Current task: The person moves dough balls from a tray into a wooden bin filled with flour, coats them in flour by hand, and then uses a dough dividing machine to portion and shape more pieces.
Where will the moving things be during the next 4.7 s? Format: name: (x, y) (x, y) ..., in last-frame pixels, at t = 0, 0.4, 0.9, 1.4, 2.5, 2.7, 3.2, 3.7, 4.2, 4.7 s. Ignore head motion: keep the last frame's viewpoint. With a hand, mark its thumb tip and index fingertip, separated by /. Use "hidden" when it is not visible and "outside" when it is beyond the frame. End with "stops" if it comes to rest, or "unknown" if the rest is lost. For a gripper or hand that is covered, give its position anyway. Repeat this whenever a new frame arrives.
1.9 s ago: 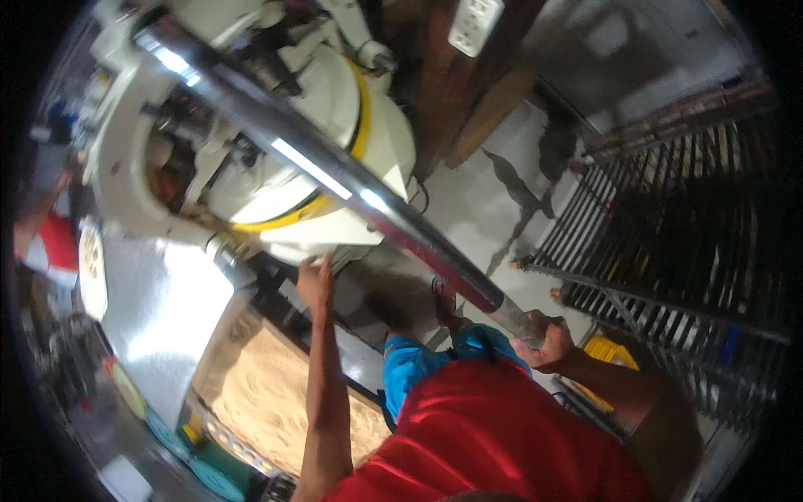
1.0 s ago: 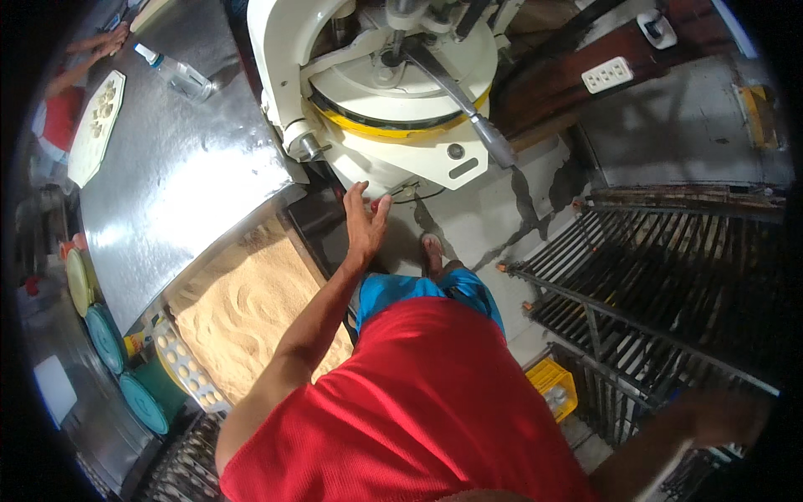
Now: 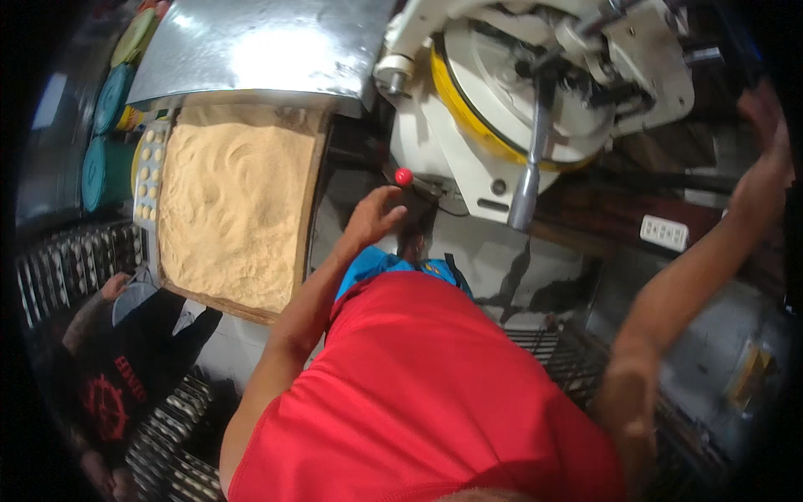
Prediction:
white octagonal dough tray: (489, 163) (489, 163) (503, 168) (486, 239) (255, 73) (240, 63) stops
clear spray bottle: outside outside outside outside outside outside outside (314, 84) (345, 82) (364, 33)
left hand: (400, 211)/(395, 191) (407, 206)/(402, 189) (399, 165)/(400, 164) (382, 222)/(401, 222) (237, 155)/(251, 147) (234, 158)/(249, 150) (239, 214)/(245, 214) (246, 217)/(248, 212) (247, 247)/(249, 242) (251, 249)/(254, 246)

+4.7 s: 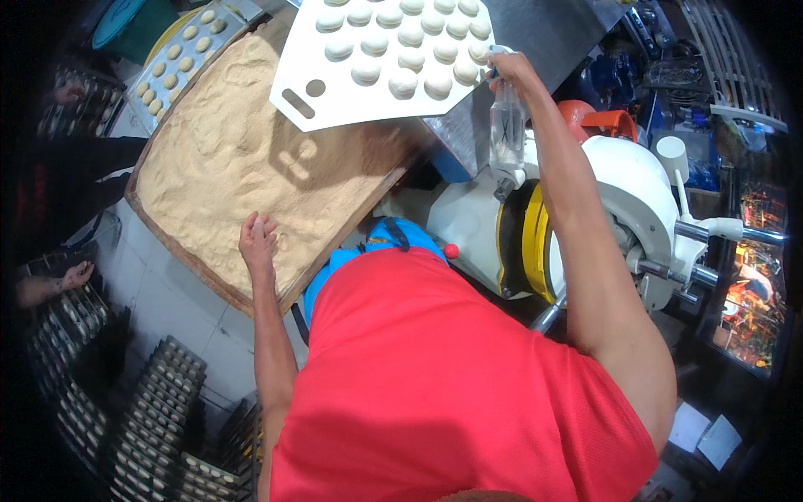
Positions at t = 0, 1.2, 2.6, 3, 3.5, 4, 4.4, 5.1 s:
white octagonal dough tray: (389, 48) (389, 48) (389, 48) (389, 48) (389, 48) (389, 48) (380, 57) (310, 103)
clear spray bottle: (506, 119) (446, 30) (507, 91) (536, 74) (551, 74) (551, 32) stops
left hand: (258, 218)/(256, 212) (262, 257)/(259, 251) (253, 243)/(251, 236) (258, 222)/(256, 216) (268, 206)/(266, 200) (283, 140)/(291, 138) (320, 119)/(337, 124) (311, 69)/(334, 32)
right hand: (487, 58)/(487, 68) outside (444, 36)/(456, 31) (481, 26)/(492, 30) (522, 19)/(530, 26) (563, 2)/(573, 8) (370, 129)/(351, 104) (336, 254)/(360, 247)

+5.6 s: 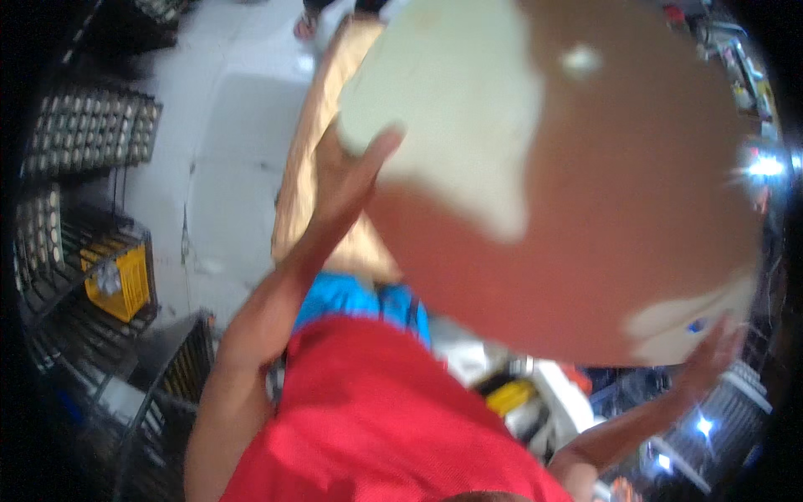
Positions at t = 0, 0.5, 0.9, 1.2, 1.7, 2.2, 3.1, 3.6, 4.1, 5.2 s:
white octagonal dough tray: (552, 169) (496, 186) (678, 244) (603, 246) (582, 233) (612, 176) (610, 186) (610, 186) (610, 186) hidden
dough ball: hidden hidden hidden (493, 160) (493, 160) (493, 160) (488, 157) (518, 140) (515, 135) (501, 132)
dough ball: hidden hidden hidden (484, 125) (484, 125) (484, 125) (480, 123) (498, 104) (492, 109) (487, 95)
left hand: (404, 119)/(382, 94) (400, 119)/(388, 109) (539, 221)/(533, 181) (443, 242)/(439, 222) (384, 222)/(378, 208) (383, 211)/(379, 196) (478, 133)/(474, 114) (497, 105)/(492, 97) (484, 113)/(496, 98) (486, 95)/(488, 83)
right hand: (709, 310)/(720, 298) (632, 219)/(622, 224) (711, 352)/(709, 352) (570, 308)/(582, 302) (502, 276)/(510, 269) (564, 152)/(584, 140) (477, 159)/(490, 151) (511, 140)/(516, 139) (502, 138)/(516, 127) (496, 138)/(506, 130)

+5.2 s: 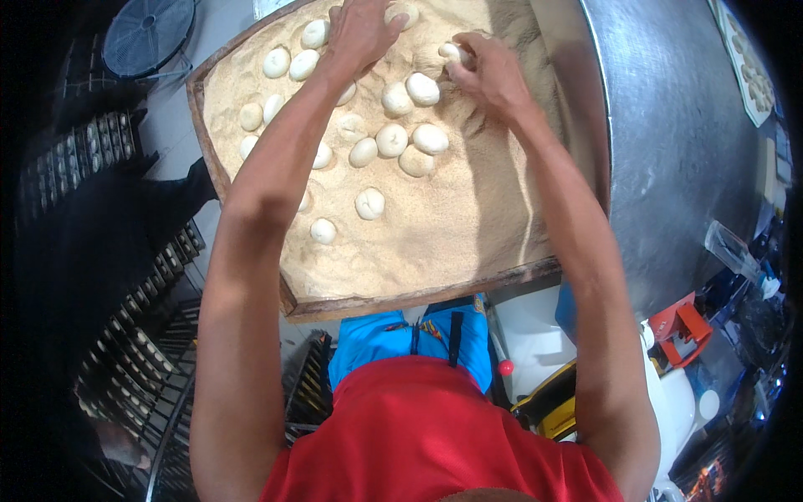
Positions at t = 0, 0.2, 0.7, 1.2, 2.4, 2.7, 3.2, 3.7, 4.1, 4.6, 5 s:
dough ball: (453, 53) (479, 47) (438, 39) (438, 39) (438, 39) (438, 39) (438, 39) hidden hidden hidden hidden
dough ball: (423, 89) (423, 89) (419, 88) (445, 40) hidden hidden hidden hidden hidden hidden hidden
dough ball: (397, 99) (397, 99) (397, 99) (397, 99) (403, 103) (413, 77) (408, 58) (403, 61) stops
dough ball: (430, 138) (430, 138) (430, 138) (430, 138) (429, 136) (472, 72) (466, 71) (476, 69) stops
dough ball: (417, 161) (417, 161) (417, 161) (417, 161) (417, 161) (417, 161) (417, 161) (417, 161) (389, 140) (396, 146) (450, 106)
dough ball: (391, 141) (391, 141) (391, 141) (391, 141) (391, 141) (391, 141) (391, 141) (391, 141) (360, 154) (355, 146) (366, 133)
left hand: (396, 18)/(390, 1) (377, 13)/outside (375, 58)/(372, 29) (375, 45)/(374, 20) (399, 112)/(415, 88) (407, 96)/(422, 72) (405, 81)/(412, 59) (392, 53)/(391, 36) (366, 161)/(358, 139) (363, 144)/(351, 123) (404, 129)/(407, 100)
right hand: (453, 64)/(464, 42) (458, 49)/(476, 41) (435, 91)/(433, 62) (461, 49)/(455, 36) (439, 150)/(431, 121) (474, 97)/(473, 69) (468, 92)/(470, 80) (488, 67)/(491, 52) (401, 155)/(388, 127) (395, 152)/(394, 130) (448, 116)/(445, 89)

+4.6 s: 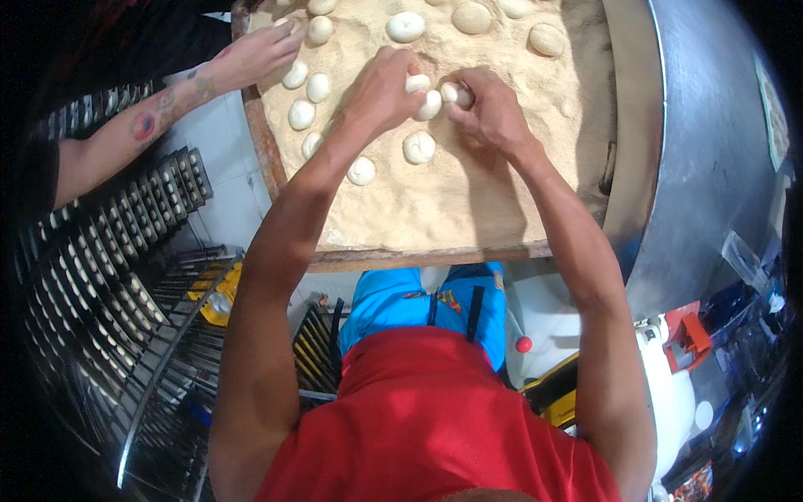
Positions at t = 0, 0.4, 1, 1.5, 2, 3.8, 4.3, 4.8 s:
dough ball: (455, 94) (517, 65) (521, 59) hidden hidden hidden hidden hidden
dough ball: (417, 84) (435, 69) (469, 43) (466, 47) (466, 47) hidden hidden hidden
dough ball: (428, 105) (428, 105) (428, 105) (428, 105) (428, 105) (545, 102) (553, 100) (551, 68)
dough ball: hidden hidden (428, 103) (428, 103) (428, 103) (428, 103) (428, 103) (465, 75)
left hand: (420, 87)/(409, 65) (466, 79)/(474, 52) (463, 33)/(452, 21) (402, 45)/(398, 21) (407, 40)/(404, 10) (439, 69)/(440, 49) (448, 93)/(452, 69) (469, 82)/(454, 61)
right hand: (452, 101)/(454, 79) (510, 76)/(512, 50) (519, 57)/(520, 36) (493, 63)/(486, 38) (504, 47)/(503, 29) (549, 111)/(557, 90) (545, 122)/(559, 100) (554, 69)/(565, 60)

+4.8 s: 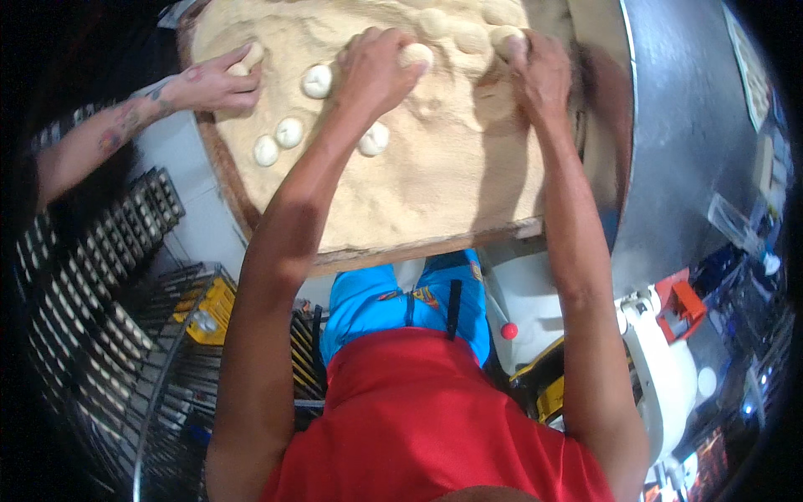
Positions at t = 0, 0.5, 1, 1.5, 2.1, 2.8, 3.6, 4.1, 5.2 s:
dough ball: (373, 138) (374, 138) (380, 136) (379, 139) (361, 92) (347, 87) hidden hidden hidden
dough ball: (415, 58) (372, 91) (420, 99) (416, 118) (405, 79) (409, 78) hidden hidden hidden
dough ball: (266, 151) (266, 151) (266, 151) (266, 151) (266, 151) (266, 149) (270, 123) (265, 133) (265, 133)
dough ball: (290, 132) (290, 132) (290, 132) (290, 132) (290, 132) (285, 137) (300, 94) (292, 97) (292, 97)
dough ball: hidden (312, 174) (312, 174) (312, 174) (312, 174) (312, 174) (312, 174) (319, 181) (330, 150)
left hand: (420, 64)/(402, 46) (380, 134)/(373, 108) (388, 154)/(375, 113) (377, 156)/(387, 127) (360, 106)/(369, 80) (271, 150)/(250, 129) (269, 123)/(266, 103) (275, 166)/(266, 146) (321, 199)/(312, 179)
right hand: (510, 42)/(522, 32) (426, 112)/(419, 80) (431, 116)/(425, 89) (425, 134)/(416, 112) (418, 95)/(409, 67) (309, 146)/(287, 129) (315, 94)/(299, 74) (338, 191)/(322, 169) (339, 148)/(347, 132)

